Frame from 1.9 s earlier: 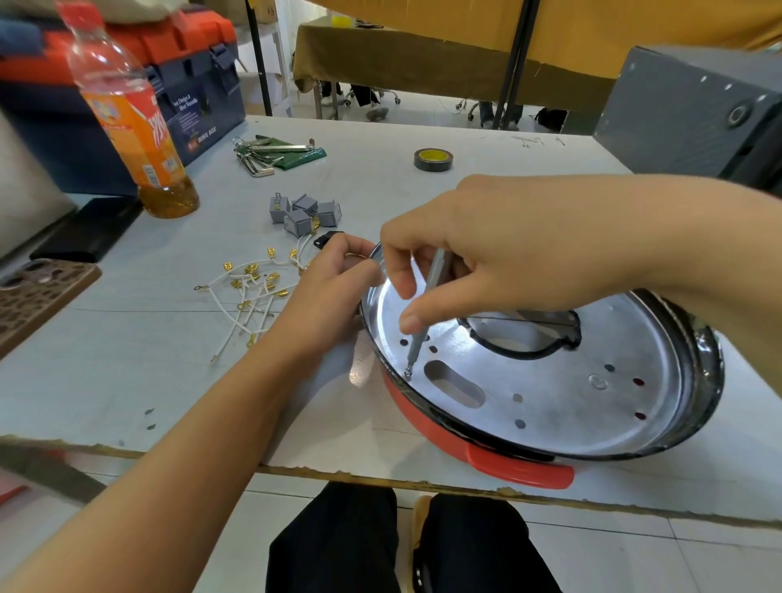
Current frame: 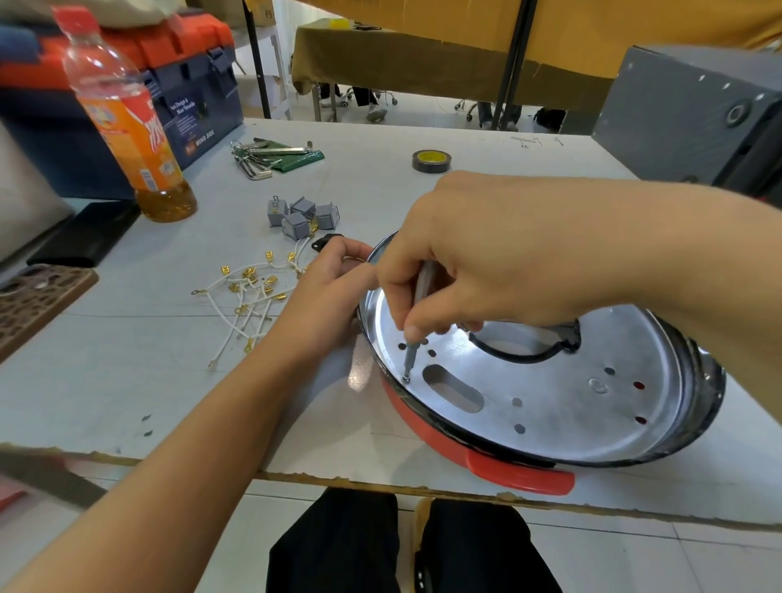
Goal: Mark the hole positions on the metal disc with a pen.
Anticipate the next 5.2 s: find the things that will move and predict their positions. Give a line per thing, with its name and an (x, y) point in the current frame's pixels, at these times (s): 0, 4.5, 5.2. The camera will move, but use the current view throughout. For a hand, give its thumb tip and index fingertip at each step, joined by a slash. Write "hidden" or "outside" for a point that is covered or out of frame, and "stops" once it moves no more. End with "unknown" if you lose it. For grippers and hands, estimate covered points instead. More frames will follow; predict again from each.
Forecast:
left hand: (378, 283)/(387, 271) (373, 287)/(391, 278) (387, 283)/(392, 287)

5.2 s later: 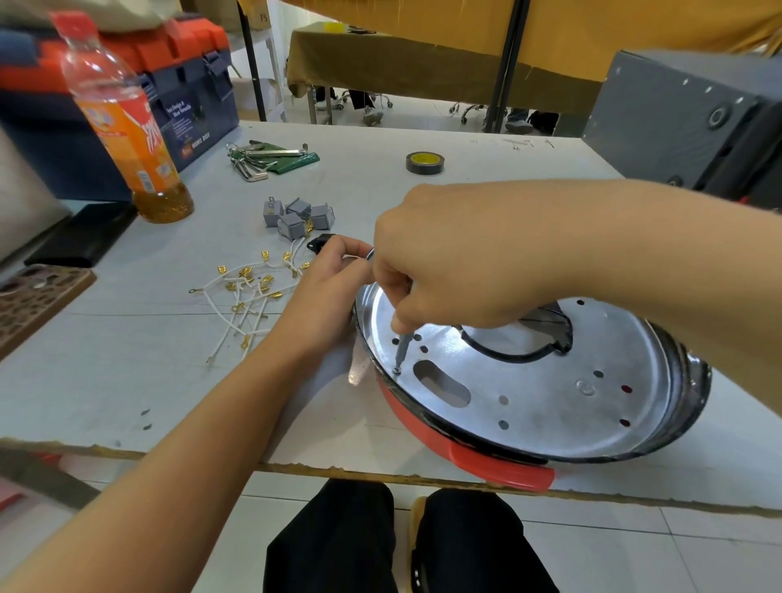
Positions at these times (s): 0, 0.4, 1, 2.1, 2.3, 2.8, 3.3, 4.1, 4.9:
round metal disc assembly with red base: (527, 350) (525, 343) (522, 335) (510, 318) (509, 313) (504, 311) (491, 318) (476, 313) (475, 310)
silver pen-shaped screwdriver: hidden (436, 288) (508, 306) (472, 285) (467, 280) (461, 281) (455, 282) (446, 292) (450, 226)
small silver screw: hidden hidden hidden (315, 293) (315, 293) (316, 296) (342, 242) (375, 238) (407, 244)
left hand: (380, 279)/(385, 283) (375, 271)/(380, 257) (371, 236)/(364, 256) (304, 256)/(322, 254) (295, 274)/(306, 268) (317, 290)/(318, 294) (335, 239)/(338, 241) (363, 236)/(385, 225) (403, 240)/(403, 242)

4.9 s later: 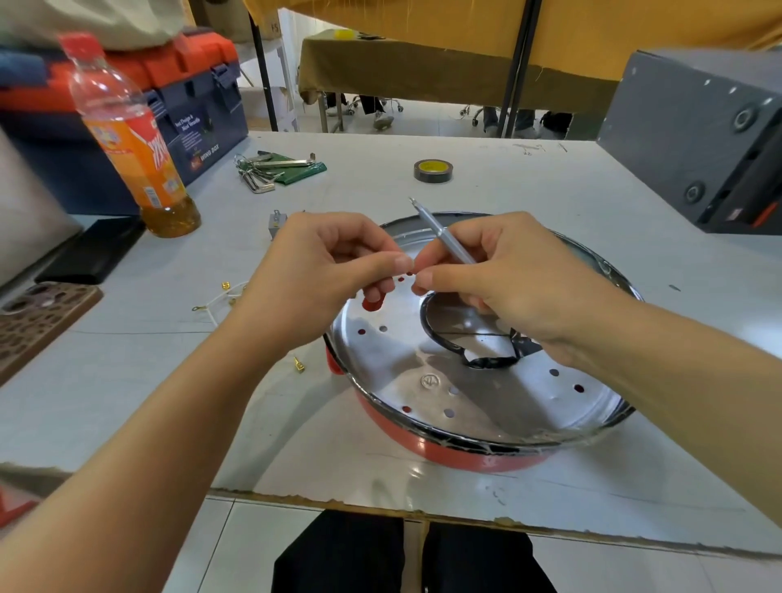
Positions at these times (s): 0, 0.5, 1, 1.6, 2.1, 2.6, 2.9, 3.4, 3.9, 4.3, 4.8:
silver pen-shaped screwdriver: (455, 246) (452, 245) (451, 286) (417, 346) (406, 349) (406, 347) (406, 345) (410, 347) (423, 323) (451, 273) (436, 324)
small silver screw: (409, 265) (411, 278) (421, 333) (399, 397) (394, 400) (398, 401) stops
left hand: (406, 260)/(406, 262) (407, 271)/(403, 257) (401, 300)/(420, 306) (367, 293)/(405, 306) (361, 294)/(403, 304) (361, 293)/(403, 305) (363, 291)/(403, 304) (363, 291)/(404, 307) (366, 293)/(404, 306) (382, 298)/(407, 294) (395, 310)/(431, 319)
right hand: (413, 278)/(412, 277) (408, 270)/(412, 276) (418, 337)/(425, 337) (395, 395)/(400, 400) (383, 403)/(397, 403) (393, 404)/(404, 406) (395, 402)/(412, 398) (394, 405)/(410, 405) (438, 337)/(411, 322) (459, 327)/(406, 311) (413, 328)/(419, 352)

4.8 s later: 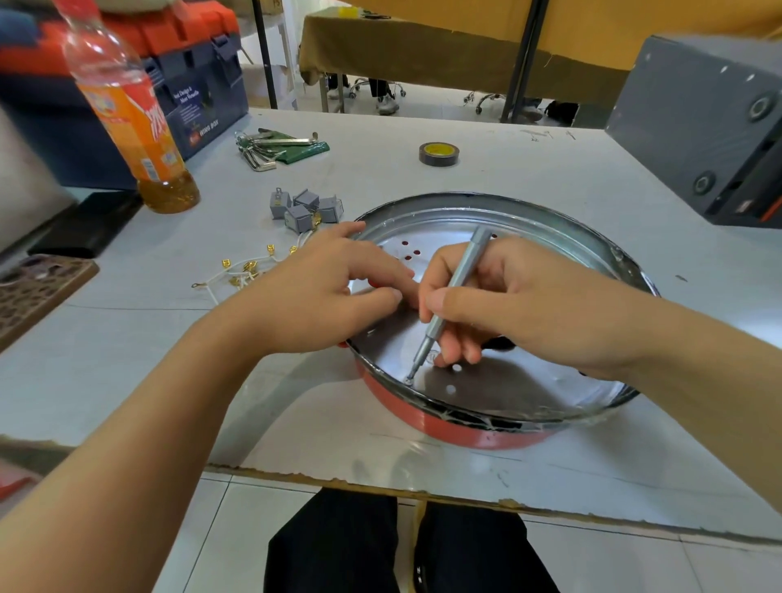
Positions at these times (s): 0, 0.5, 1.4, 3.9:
silver pen-shaped screwdriver: (447, 303) (443, 304) (428, 300) (431, 304)
left hand: (403, 289)/(439, 300) (402, 285)/(438, 299) (417, 287)/(443, 310) (402, 282)/(424, 311)
right hand: (423, 307)/(429, 331) (419, 310)/(429, 334) (406, 338)/(410, 320) (390, 335)/(431, 305)

